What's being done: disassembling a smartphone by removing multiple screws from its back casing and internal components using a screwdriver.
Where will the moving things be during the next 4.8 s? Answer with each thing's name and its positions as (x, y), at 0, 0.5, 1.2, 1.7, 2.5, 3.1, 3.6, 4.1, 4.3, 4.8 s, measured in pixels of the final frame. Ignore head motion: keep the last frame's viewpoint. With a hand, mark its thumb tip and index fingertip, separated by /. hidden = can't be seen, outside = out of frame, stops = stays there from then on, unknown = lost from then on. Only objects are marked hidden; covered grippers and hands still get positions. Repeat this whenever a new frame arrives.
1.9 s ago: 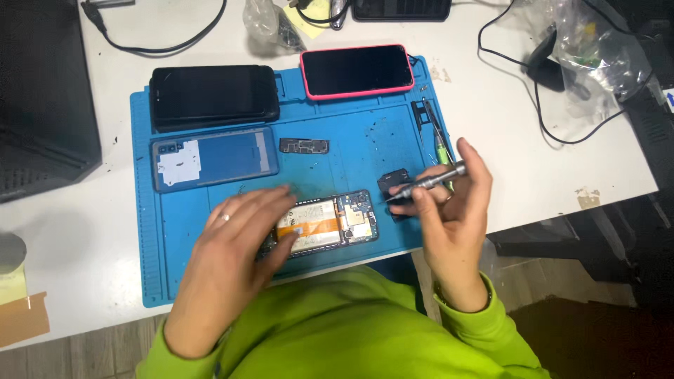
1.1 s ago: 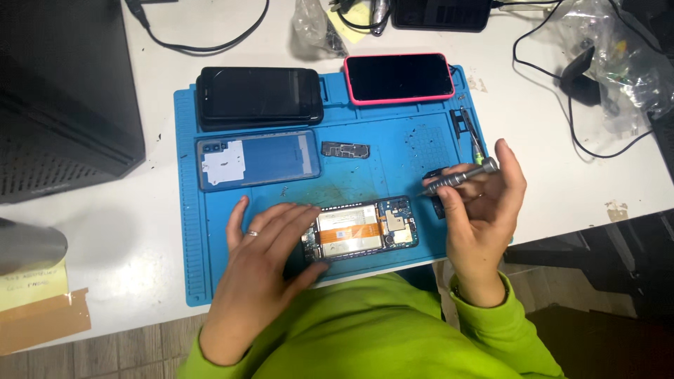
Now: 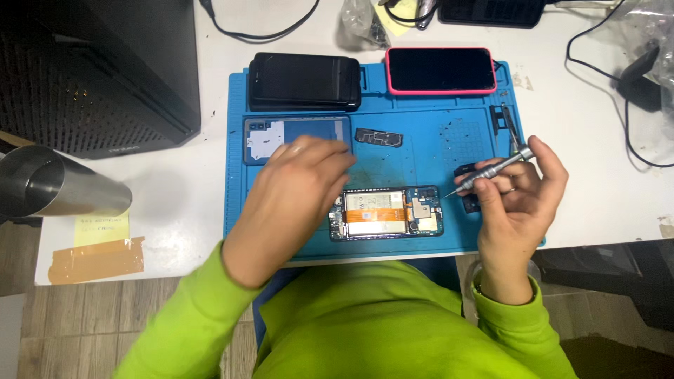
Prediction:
silver precision screwdriver: (491, 171) (493, 175) (488, 176) (485, 178) (482, 177) (482, 177) (483, 177) (483, 177) (481, 175) (472, 177)
small black speaker cover: (379, 138) (393, 126) (341, 214) (339, 212) (339, 214) (339, 213) (339, 214) (339, 208) (337, 210) (327, 212)
left hand: (344, 180)/(352, 161) (376, 123)/(375, 127) (334, 216)/(341, 189) (328, 214)/(336, 184) (330, 215)/(335, 186) (339, 244)/(333, 192) (336, 240)/(339, 195) (330, 241)/(342, 220) (334, 244)/(342, 226) (319, 211)/(318, 205)
right hand: (481, 177)/(533, 143) (483, 185)/(532, 147) (475, 184)/(527, 149) (473, 183)/(527, 150) (471, 183)/(524, 148) (470, 183)/(522, 148) (470, 183)/(523, 149) (471, 184)/(520, 148) (469, 179)/(519, 146) (462, 185)/(510, 147)

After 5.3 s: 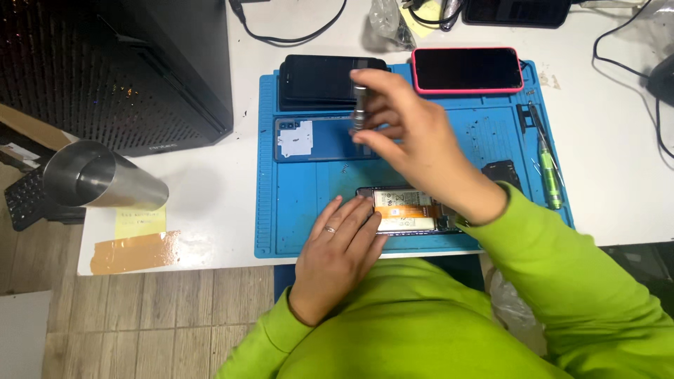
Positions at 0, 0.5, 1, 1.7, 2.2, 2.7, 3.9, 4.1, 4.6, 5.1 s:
silver precision screwdriver: (359, 111) (346, 118) (367, 122) (380, 120) (380, 120) (381, 119) (400, 191) (400, 192) (399, 195) (398, 198)
left hand: (388, 235)/(380, 217) (379, 230)/(377, 215) (378, 239)/(371, 234) (344, 167)/(346, 154) (343, 165)/(344, 164) (338, 167)/(337, 165) (365, 215)/(353, 191) stops
right hand: (355, 143)/(357, 78) (340, 144)/(342, 90) (361, 143)/(372, 94) (375, 133)/(396, 86) (374, 133)/(395, 87) (375, 134)/(399, 86) (385, 194)/(401, 186) (385, 195)/(401, 189) (384, 197)/(399, 193) (384, 199)/(398, 197)

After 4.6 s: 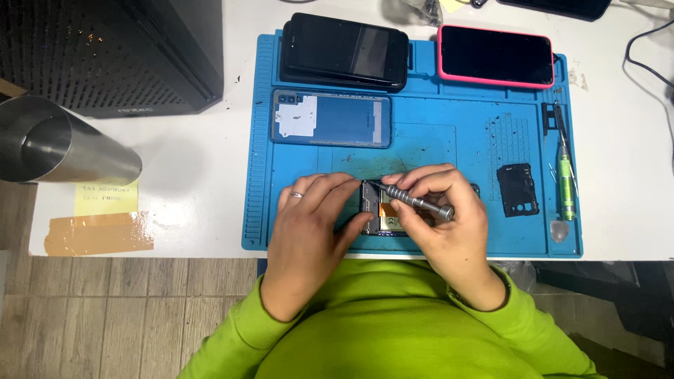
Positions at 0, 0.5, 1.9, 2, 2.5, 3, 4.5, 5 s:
silver precision screwdriver: (414, 200) (412, 204) (379, 156) (378, 153) (366, 161) (376, 152) (375, 160) (384, 156)
right hand: (396, 201)/(414, 198) (396, 202)/(412, 202) (363, 175)/(375, 116) (373, 171)/(378, 113) (363, 173)/(358, 128) (372, 167)/(375, 120) (370, 180)/(375, 132) (377, 178)/(386, 119)

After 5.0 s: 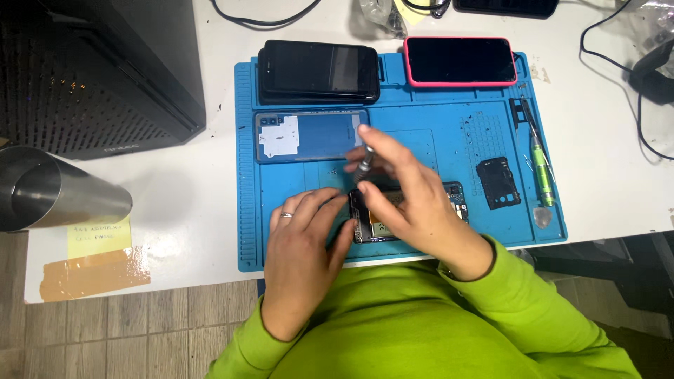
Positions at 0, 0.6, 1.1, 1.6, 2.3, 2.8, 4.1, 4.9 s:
silver precision screwdriver: (365, 165) (369, 165) (364, 169) (430, 155) (438, 164) (414, 152) (415, 163) (417, 178)
left hand: (353, 221)/(345, 199) (353, 221)/(345, 199) (353, 221)/(345, 199) (321, 190)/(319, 174) (324, 176)/(321, 174) (340, 195)/(326, 181) (336, 197)/(316, 174) (338, 194)/(320, 168)
right hand: (362, 187)/(363, 131) (364, 186)/(370, 131) (352, 194)/(368, 142) (408, 171)/(457, 117) (413, 183)/(464, 128) (393, 184)/(418, 106) (390, 172)/(425, 160) (396, 185)/(428, 174)

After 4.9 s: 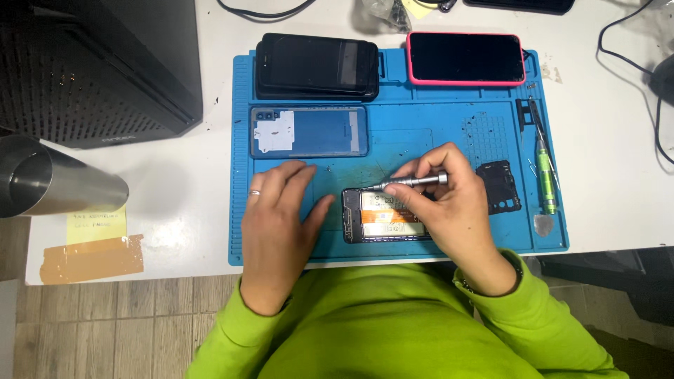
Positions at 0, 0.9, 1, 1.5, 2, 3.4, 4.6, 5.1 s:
silver precision screwdriver: (410, 182) (418, 174) (417, 172) (390, 154) (381, 157) (363, 171) stops
left hand: (329, 195)/(312, 168) (362, 223)/(351, 198) (360, 224)/(347, 193) (360, 245)/(351, 199) stops
right hand: (388, 188)/(421, 179) (406, 179)/(433, 166) (403, 180)/(436, 138) (386, 163)/(398, 118) (375, 168)/(388, 126) (355, 183)/(363, 140) (356, 190)/(366, 140) (363, 187)/(365, 136)

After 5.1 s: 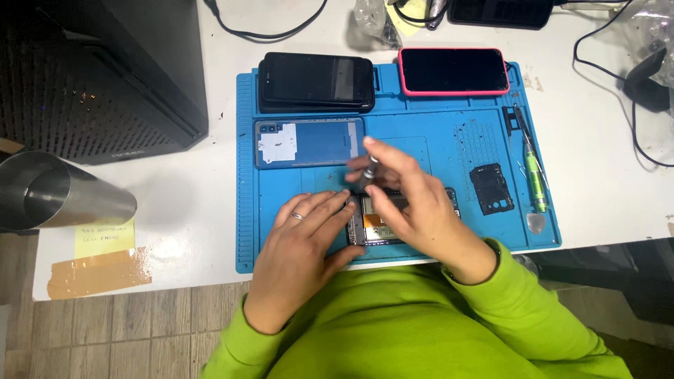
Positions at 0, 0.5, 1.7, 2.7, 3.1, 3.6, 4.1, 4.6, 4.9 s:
silver precision screwdriver: (369, 174) (374, 171) (369, 173) (371, 172) (404, 154) (393, 141) (351, 132) (354, 131) (388, 154)
left hand: (365, 250)/(354, 205) (364, 251)/(352, 207) (363, 252)/(351, 207) (363, 253)/(353, 208) (352, 233)/(334, 203) (368, 252)/(342, 200) stops
right hand: (366, 191)/(367, 142) (358, 189)/(382, 137) (352, 195)/(374, 140) (368, 193)/(372, 138) (383, 176)/(423, 115) (378, 163)/(406, 104) (335, 154)/(354, 99) (339, 157)/(360, 98) (370, 176)/(403, 124)

